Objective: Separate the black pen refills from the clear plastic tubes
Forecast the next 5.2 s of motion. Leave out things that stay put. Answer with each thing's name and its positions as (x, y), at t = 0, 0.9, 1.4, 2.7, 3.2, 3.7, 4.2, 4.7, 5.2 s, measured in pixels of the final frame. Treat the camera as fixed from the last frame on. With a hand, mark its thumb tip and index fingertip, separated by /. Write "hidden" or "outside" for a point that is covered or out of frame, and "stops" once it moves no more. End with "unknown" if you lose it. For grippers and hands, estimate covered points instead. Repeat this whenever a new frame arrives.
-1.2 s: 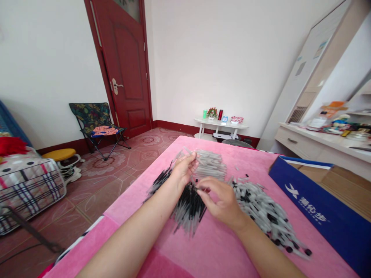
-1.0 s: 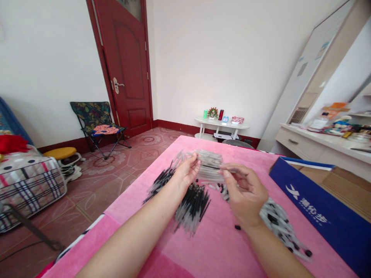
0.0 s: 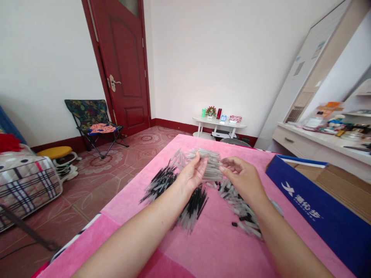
clear plastic pen tube: (201, 158) (197, 157) (198, 158) (208, 164) stops
left hand: (199, 154)/(200, 155) (196, 154)/(197, 156) (196, 154)/(197, 155) (208, 159)/(206, 164) (208, 159)/(207, 164) (211, 160)/(208, 163) stops
right hand: (222, 169)/(221, 164) (226, 192)/(220, 190) (241, 226)/(233, 219) (225, 171)/(224, 169) (225, 172)/(223, 170) (226, 173)/(225, 170) (225, 169)/(228, 170) (224, 168)/(224, 176) (222, 170)/(222, 178)

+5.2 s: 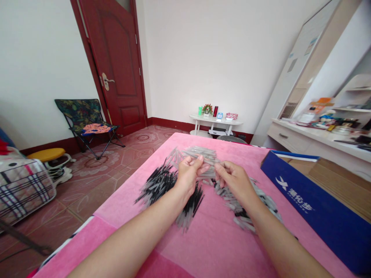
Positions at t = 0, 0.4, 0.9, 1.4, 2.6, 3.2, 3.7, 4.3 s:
clear plastic pen tube: (204, 161) (204, 161) (205, 162) (195, 157) (208, 160) (206, 160) (210, 162) (212, 163)
left hand: (205, 158)/(203, 159) (205, 158)/(203, 161) (205, 157)/(203, 159) (199, 154)/(200, 154) (201, 165)/(208, 161) stops
right hand: (216, 166)/(216, 175) (216, 167)/(218, 174) (220, 163)/(217, 174) (209, 183)/(205, 183) (226, 165)/(222, 157) (230, 161)/(229, 161) stops

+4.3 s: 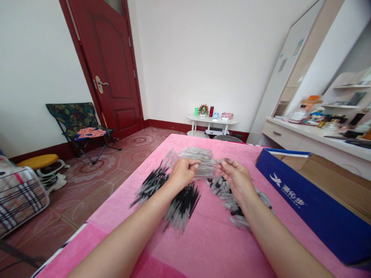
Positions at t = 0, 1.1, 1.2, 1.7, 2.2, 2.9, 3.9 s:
clear plastic pen tube: (206, 163) (210, 165) (212, 165) (266, 137) hidden hidden hidden
clear pen cap with black end: (220, 163) (221, 165) (222, 164) (281, 126) hidden hidden hidden
left hand: (197, 166)/(203, 163) (199, 169)/(206, 164) (201, 170)/(207, 165) (207, 163)/(210, 157) (204, 163)/(208, 159) (189, 181)/(189, 181) (200, 165)/(197, 166)
right hand: (222, 162)/(224, 160) (219, 163)/(222, 163) (220, 162)/(223, 161) (272, 131)/(273, 131) unknown

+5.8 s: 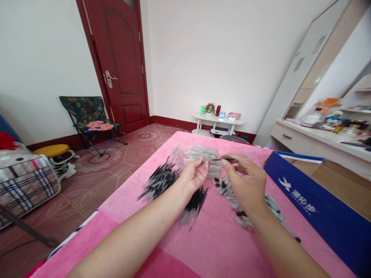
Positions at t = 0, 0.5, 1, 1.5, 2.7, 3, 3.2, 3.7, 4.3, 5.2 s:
clear plastic pen tube: (204, 160) (207, 162) (193, 149) (196, 156) (205, 160) (205, 160) (205, 160) (208, 163) (212, 165) (210, 163)
left hand: (203, 159)/(203, 159) (207, 161)/(208, 160) (190, 150)/(191, 148) (193, 154)/(193, 153) (202, 158)/(203, 159) (204, 158)/(204, 159) (205, 157)/(205, 160) (209, 159)/(203, 160) (212, 163)/(207, 161) (209, 161)/(205, 162)
right hand: (225, 163)/(223, 159) (223, 162)/(221, 158) (224, 169)/(222, 169) (222, 183)/(219, 186) (222, 164)/(222, 162) (221, 164)/(221, 162) (223, 164)/(222, 161) (224, 165)/(223, 165) (226, 163)/(226, 176) (227, 162)/(226, 173)

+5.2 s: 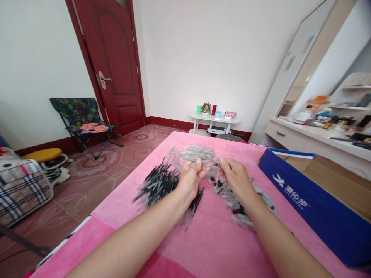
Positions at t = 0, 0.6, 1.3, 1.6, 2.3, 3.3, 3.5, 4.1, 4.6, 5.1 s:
clear plastic pen tube: (204, 162) (204, 160) (207, 160) (207, 161) (203, 156) (214, 163) (214, 163) (214, 165) (215, 166) (219, 163)
left hand: (203, 160)/(200, 161) (203, 160)/(199, 162) (207, 161)/(203, 160) (209, 161)/(206, 158) (205, 156)/(207, 153) (210, 167)/(213, 163) (210, 167)/(213, 163) (211, 168)/(214, 165) (209, 169)/(215, 165) (215, 166)/(218, 164)
right hand: (221, 161)/(220, 171) (217, 163)/(219, 170) (219, 162)/(220, 172) (218, 164)/(222, 172) (220, 190)/(217, 189) (232, 163)/(230, 162) (232, 164)/(230, 163) (229, 165)/(227, 164) (227, 167)/(227, 165) (230, 157)/(227, 156)

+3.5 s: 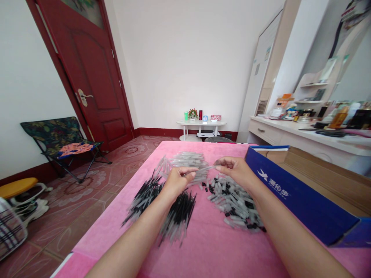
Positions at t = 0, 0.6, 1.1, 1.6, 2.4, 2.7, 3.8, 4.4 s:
clear plastic pen tube: (200, 170) (200, 171) (201, 173) (204, 169) (304, 175) hidden hidden hidden
clear pen cap with black end: (217, 165) (215, 168) (215, 169) (216, 160) (298, 166) hidden hidden hidden
clear plastic pen tube: hidden hidden hidden hidden hidden hidden (192, 168) (177, 162)
left hand: (197, 174)/(199, 170) (197, 175)/(200, 172) (196, 177)/(202, 172) (200, 172)/(204, 169) (201, 172)/(205, 170) (197, 168)/(201, 168) (193, 171)/(195, 165) (179, 158)/(182, 159)
right hand: (216, 167)/(215, 167) (213, 170)/(213, 169) (211, 171)/(212, 169) (213, 162)/(211, 160) (297, 160)/(309, 164) (264, 152)/(266, 156) (199, 170)/(198, 167) (182, 224)/(175, 221)

